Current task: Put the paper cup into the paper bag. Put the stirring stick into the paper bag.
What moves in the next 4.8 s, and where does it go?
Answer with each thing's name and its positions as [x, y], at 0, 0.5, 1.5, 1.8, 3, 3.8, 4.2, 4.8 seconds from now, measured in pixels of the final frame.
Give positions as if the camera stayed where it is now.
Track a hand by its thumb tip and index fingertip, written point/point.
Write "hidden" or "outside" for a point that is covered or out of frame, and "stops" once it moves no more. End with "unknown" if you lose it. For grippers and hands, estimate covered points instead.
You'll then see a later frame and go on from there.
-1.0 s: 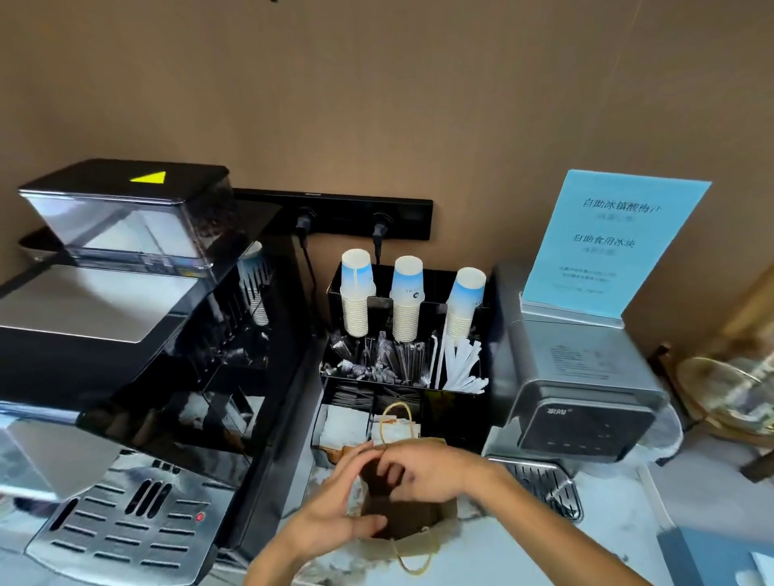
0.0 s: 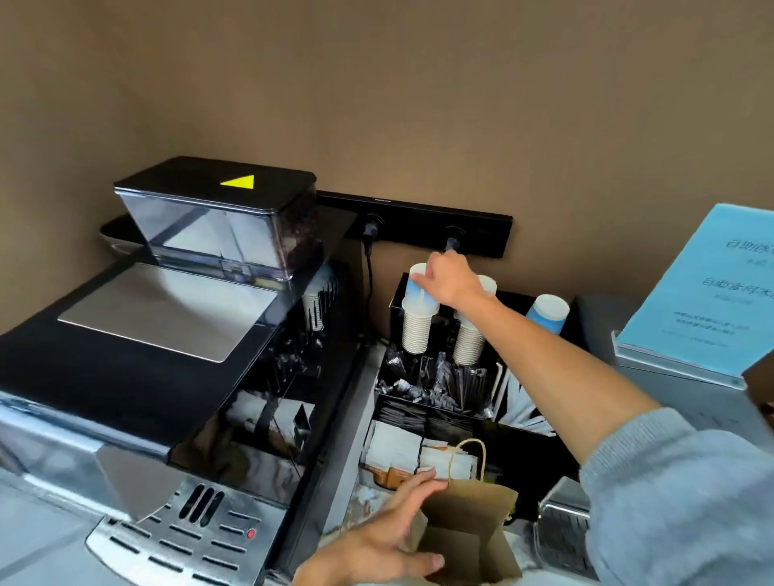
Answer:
brown paper bag with handles: [466, 534] [463, 524] [457, 534] [461, 553] [482, 533] [472, 532] stops
blue and white paper cup: [421, 288] [422, 266] [521, 369] [478, 490] hidden [463, 552] stops
left hand: [452, 555]/[456, 481] [451, 544]/[449, 472] [444, 558]/[444, 475] [447, 557]/[445, 473] [458, 570]/[452, 473] [458, 558]/[456, 476] stops
right hand: [413, 275]/[431, 278] [421, 247]/[434, 242] [501, 388]/[528, 342] [485, 524]/[451, 423] [439, 523]/[439, 510] [510, 395]/[505, 402] [415, 381]/[416, 357] [454, 336]/[445, 333]

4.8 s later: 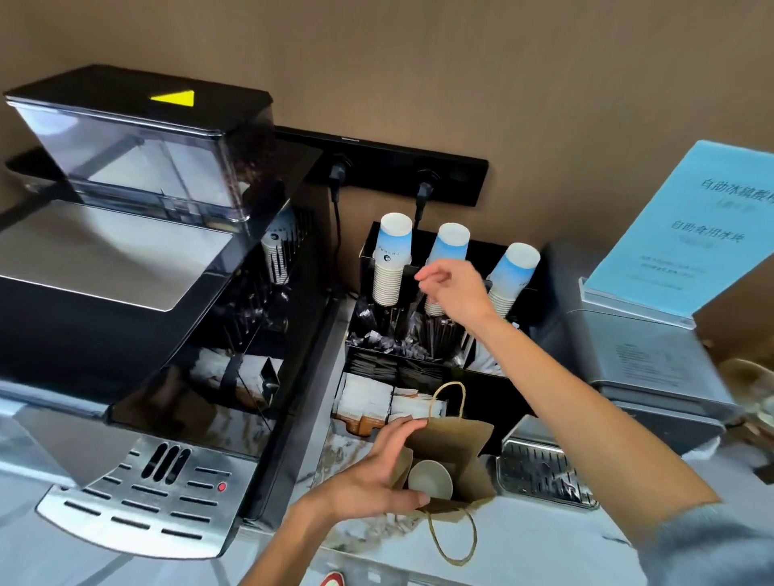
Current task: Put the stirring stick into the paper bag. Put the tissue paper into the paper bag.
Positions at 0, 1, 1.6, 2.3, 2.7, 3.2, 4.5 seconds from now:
brown paper bag with handles: [446, 468] [445, 483] [450, 477] [449, 479] [479, 499] [531, 519] [607, 539]
left hand: [431, 497]/[431, 420] [433, 495]/[429, 417] [437, 507]/[434, 420] [438, 520]/[444, 423] [465, 527]/[471, 432] [526, 540]/[532, 451] [610, 579]/[576, 476]
right hand: [427, 285]/[418, 282] [444, 458]/[436, 462] [429, 480]/[425, 463] [437, 526]/[420, 467] [475, 486]/[461, 464] [657, 509]/[635, 508] outside

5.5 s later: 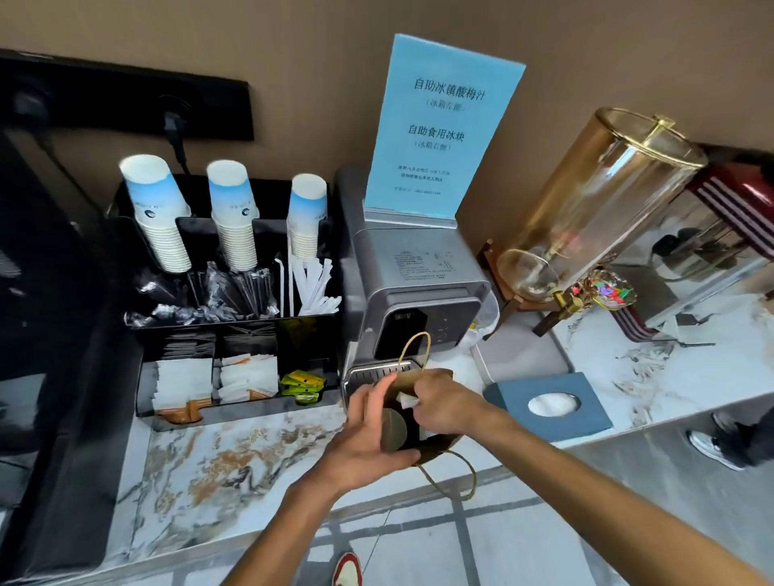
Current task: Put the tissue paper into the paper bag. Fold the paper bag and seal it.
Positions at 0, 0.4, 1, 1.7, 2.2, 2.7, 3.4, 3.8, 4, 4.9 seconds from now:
brown paper bag with handles: [415, 423] [421, 426] [431, 419] [424, 423] [413, 421] [410, 440] [408, 443] [410, 445] stops
white tissue paper: [409, 401] hidden hidden [422, 428] [422, 428] hidden hidden hidden hidden hidden
left hand: [421, 455]/[397, 370] [423, 471]/[407, 382] [425, 464]/[408, 377] [399, 467]/[374, 398] [399, 463]/[381, 428] [386, 455]/[391, 433] [353, 434]/[388, 438] [390, 432]/[397, 417] [386, 423]/[395, 406] [379, 430]/[383, 430]
right hand: [414, 402]/[410, 402] [408, 411]/[410, 404] [404, 416]/[399, 407] [504, 432]/[486, 416] [436, 454]/[431, 414] [425, 443]/[428, 436] [437, 431]/[426, 428] [408, 433]/[411, 408] [402, 427]/[400, 419] [420, 431]/[424, 438]

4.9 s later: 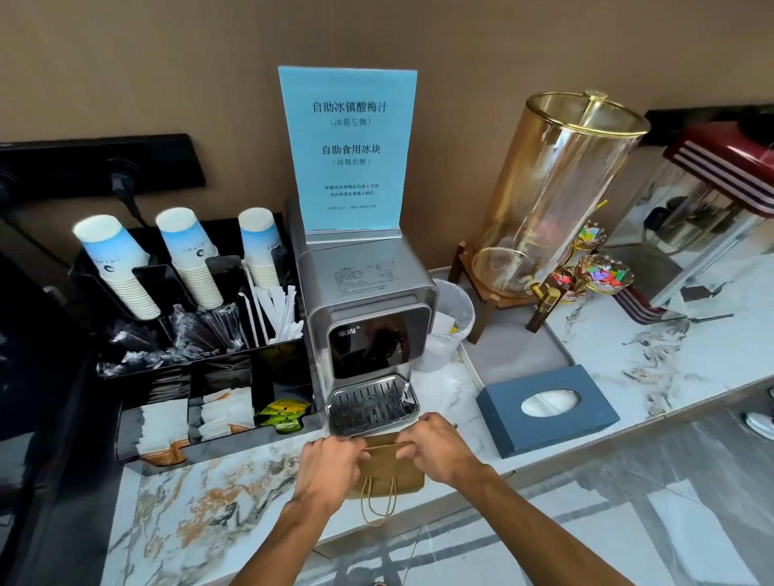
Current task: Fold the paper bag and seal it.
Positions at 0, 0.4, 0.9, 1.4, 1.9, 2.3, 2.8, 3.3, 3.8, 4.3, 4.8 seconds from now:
brown paper bag with handles: [387, 468] [385, 468] [380, 466] [569, 418] outside outside outside outside outside outside outside
left hand: [353, 452]/[360, 452] [356, 448]/[362, 449] [362, 471]/[367, 455] [547, 396]/[563, 394] outside outside outside outside outside outside outside
right hand: [396, 448]/[401, 455] [407, 459]/[408, 450] [410, 454]/[408, 456] [605, 423]/[604, 419] outside outside outside outside outside outside outside

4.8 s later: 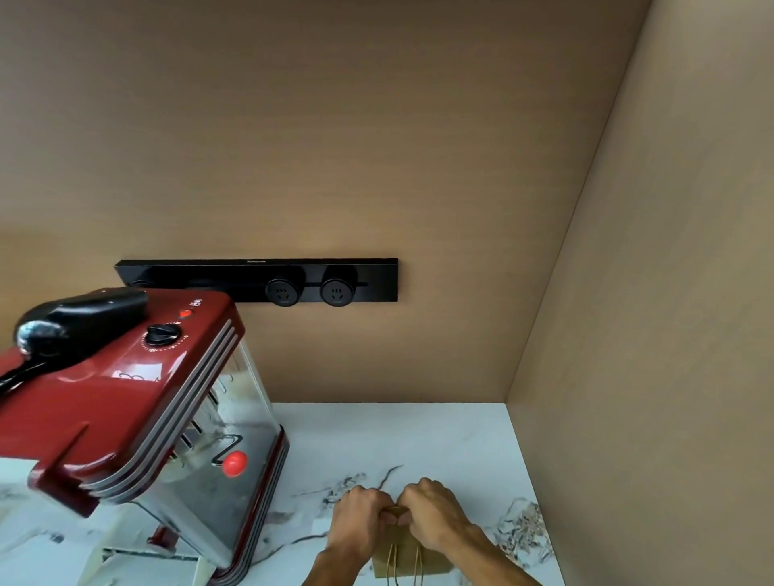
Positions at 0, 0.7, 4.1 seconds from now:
left hand: [384, 514]/[389, 511] [393, 523]/[396, 520] [405, 533]/[395, 542]
right hand: [412, 512]/[408, 513] [421, 521]/[423, 520] [412, 518]/[414, 513]

